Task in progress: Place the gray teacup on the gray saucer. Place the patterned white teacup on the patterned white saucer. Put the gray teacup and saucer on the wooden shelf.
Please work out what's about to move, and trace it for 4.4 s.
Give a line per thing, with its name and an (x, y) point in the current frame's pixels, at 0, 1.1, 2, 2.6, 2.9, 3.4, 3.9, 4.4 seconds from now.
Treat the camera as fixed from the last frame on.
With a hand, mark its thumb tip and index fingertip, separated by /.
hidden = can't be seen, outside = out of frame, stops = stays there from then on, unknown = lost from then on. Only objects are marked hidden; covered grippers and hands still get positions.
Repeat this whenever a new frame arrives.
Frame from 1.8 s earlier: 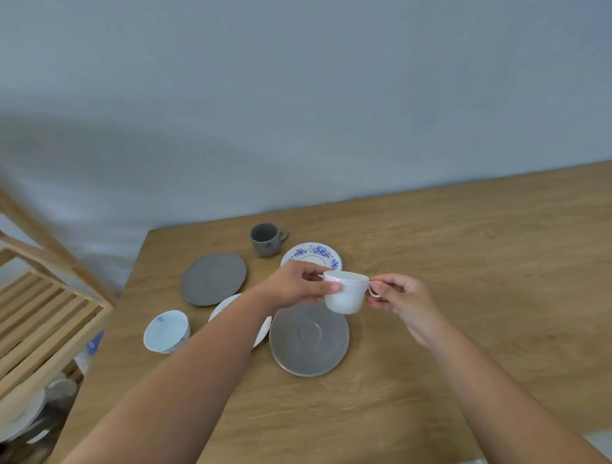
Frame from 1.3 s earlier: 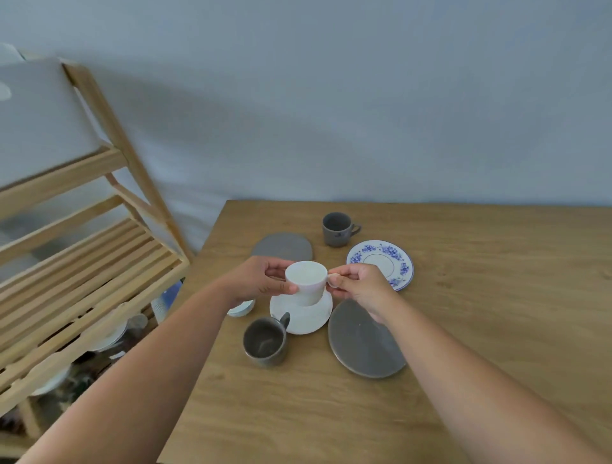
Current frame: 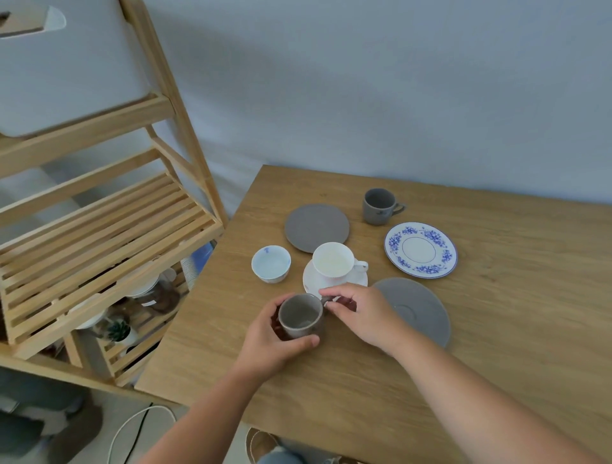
gray teacup: (301, 318) (412, 306) (410, 310) stops
blue-patterned white teacup: (272, 264) (272, 264) (267, 259) (340, 206) (412, 213) (426, 234) (419, 228) (419, 228)
left hand: (318, 343)/(297, 299) (397, 332)/(389, 272) (277, 280)/(261, 252) (335, 211)/(339, 204) (406, 227)/(401, 215) (417, 255)/(416, 227) (371, 212)/(366, 180) (368, 208)/(361, 188)
right hand: (327, 305)/(317, 292) (452, 311)/(434, 289) (279, 274)/(278, 253) (352, 213)/(348, 209) (420, 230)/(417, 217) (437, 259)/(433, 237) (410, 211)/(407, 200) (391, 198)/(384, 200)

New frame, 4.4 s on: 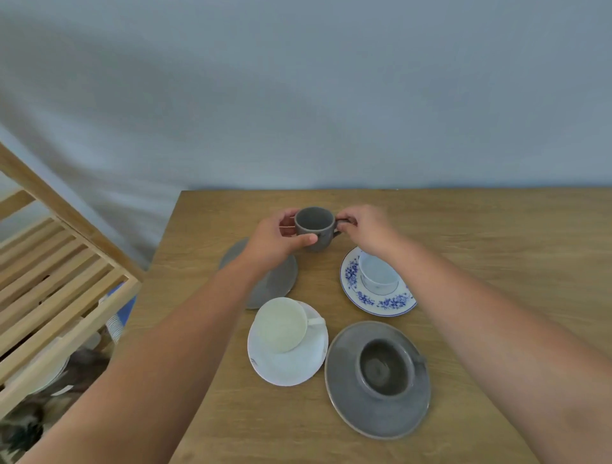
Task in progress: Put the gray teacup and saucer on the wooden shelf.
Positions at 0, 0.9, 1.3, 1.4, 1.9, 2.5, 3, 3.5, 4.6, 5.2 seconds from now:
gray teacup: (315, 228) (254, 258) (254, 254) (249, 251) (138, 289) outside outside outside outside outside
gray saucer: (265, 276) (265, 276) (254, 275) (248, 273) (140, 319) outside outside outside outside outside
left hand: (315, 241)/(303, 214) (238, 282)/(221, 250) (225, 283)/(219, 274) (218, 281)/(212, 272) (103, 337)/(102, 318) outside outside outside outside outside
right hand: (339, 223)/(332, 225) (289, 264)/(278, 239) (291, 263)/(282, 250) (287, 261)/(279, 247) (193, 289)/(185, 276) (14, 368)/(11, 350) outside outside outside outside

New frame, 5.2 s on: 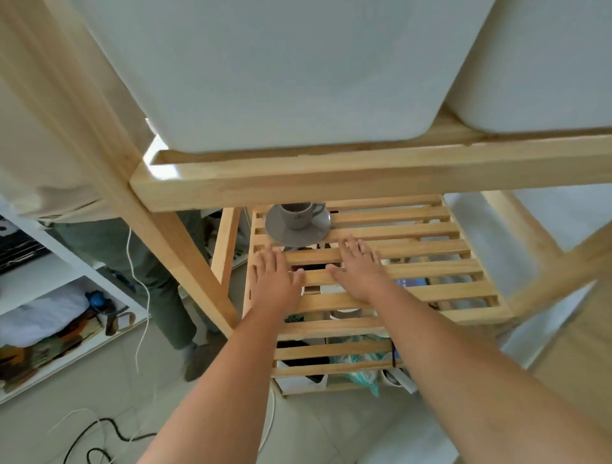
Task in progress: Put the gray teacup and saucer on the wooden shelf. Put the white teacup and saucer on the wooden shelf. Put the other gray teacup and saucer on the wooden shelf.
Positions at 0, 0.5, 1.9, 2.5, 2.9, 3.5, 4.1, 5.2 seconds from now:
white teacup: outside outside outside (399, 337) (318, 286) (297, 269) stops
white saucer: outside outside outside (394, 362) (320, 307) (300, 289) stops
left hand: (298, 266)/(274, 244) (433, 420)/(429, 378) outside (363, 377)/(352, 344) (301, 326)/(288, 296) (284, 304)/(270, 281) (330, 366)/(318, 333) outside
right hand: (328, 265)/(341, 236) (550, 443)/(518, 418) outside (435, 384)/(435, 366) (357, 313)/(354, 296) (333, 293)/(332, 280) (364, 330)/(358, 312) unknown

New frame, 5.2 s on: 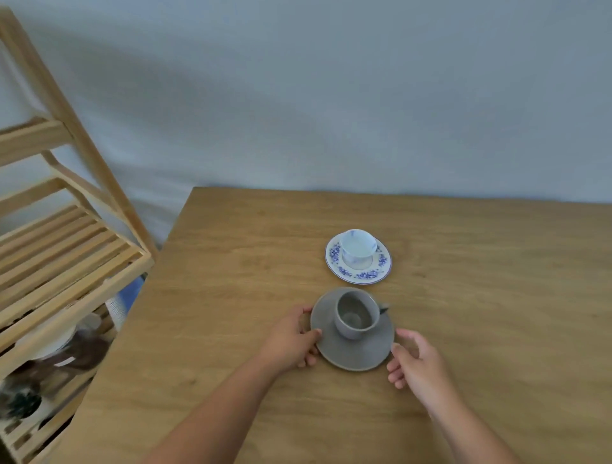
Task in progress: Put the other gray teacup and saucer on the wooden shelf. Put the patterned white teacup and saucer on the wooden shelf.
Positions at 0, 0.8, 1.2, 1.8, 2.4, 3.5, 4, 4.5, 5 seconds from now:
gray teacup: (357, 314) (232, 295) (97, 279) (36, 274) (29, 270) (5, 240) stops
gray saucer: (352, 332) (237, 314) (109, 297) (54, 288) (51, 284) (27, 253) stops
left hand: (319, 331)/(316, 309) (203, 328)/(198, 307) (83, 325)/(69, 300) (18, 315)/(11, 302) (48, 301)/(7, 294) (22, 269)/outside (21, 264)/outside (79, 292)/(47, 281) (222, 293)/(196, 265)
right hand: (393, 348)/(392, 333) (275, 309)/(273, 295) (155, 284)/(151, 278) (92, 277)/(94, 270) (79, 290)/(91, 255) (53, 255)/(60, 234) (52, 250)/(59, 228) (85, 277)/(89, 263) (271, 297)/(262, 296)

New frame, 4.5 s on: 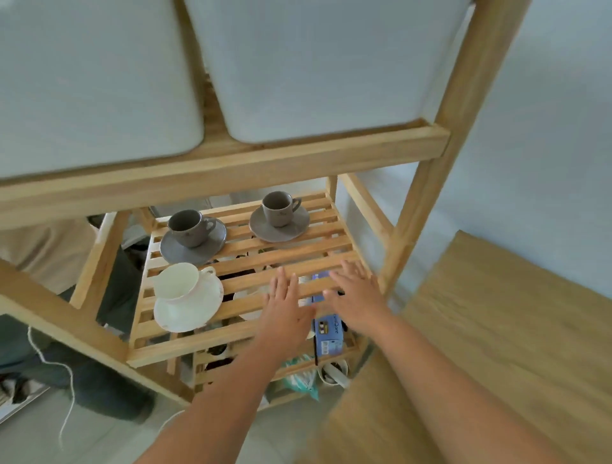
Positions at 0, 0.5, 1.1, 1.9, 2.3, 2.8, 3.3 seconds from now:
blue-patterned white teacup: outside outside outside outside (437, 370) (311, 284) (290, 268)
blue-patterned white saucer: outside outside outside outside (421, 372) (313, 296) (295, 282)
left hand: (312, 300)/(292, 270) outside/(487, 384) outside outside/(589, 448) (399, 407)/(391, 346) (291, 322)/(284, 290) (277, 299)/(265, 272)
right hand: (325, 288)/(328, 269) outside outside outside (477, 411)/(478, 361) (346, 305)/(347, 277) (321, 285)/(323, 264)

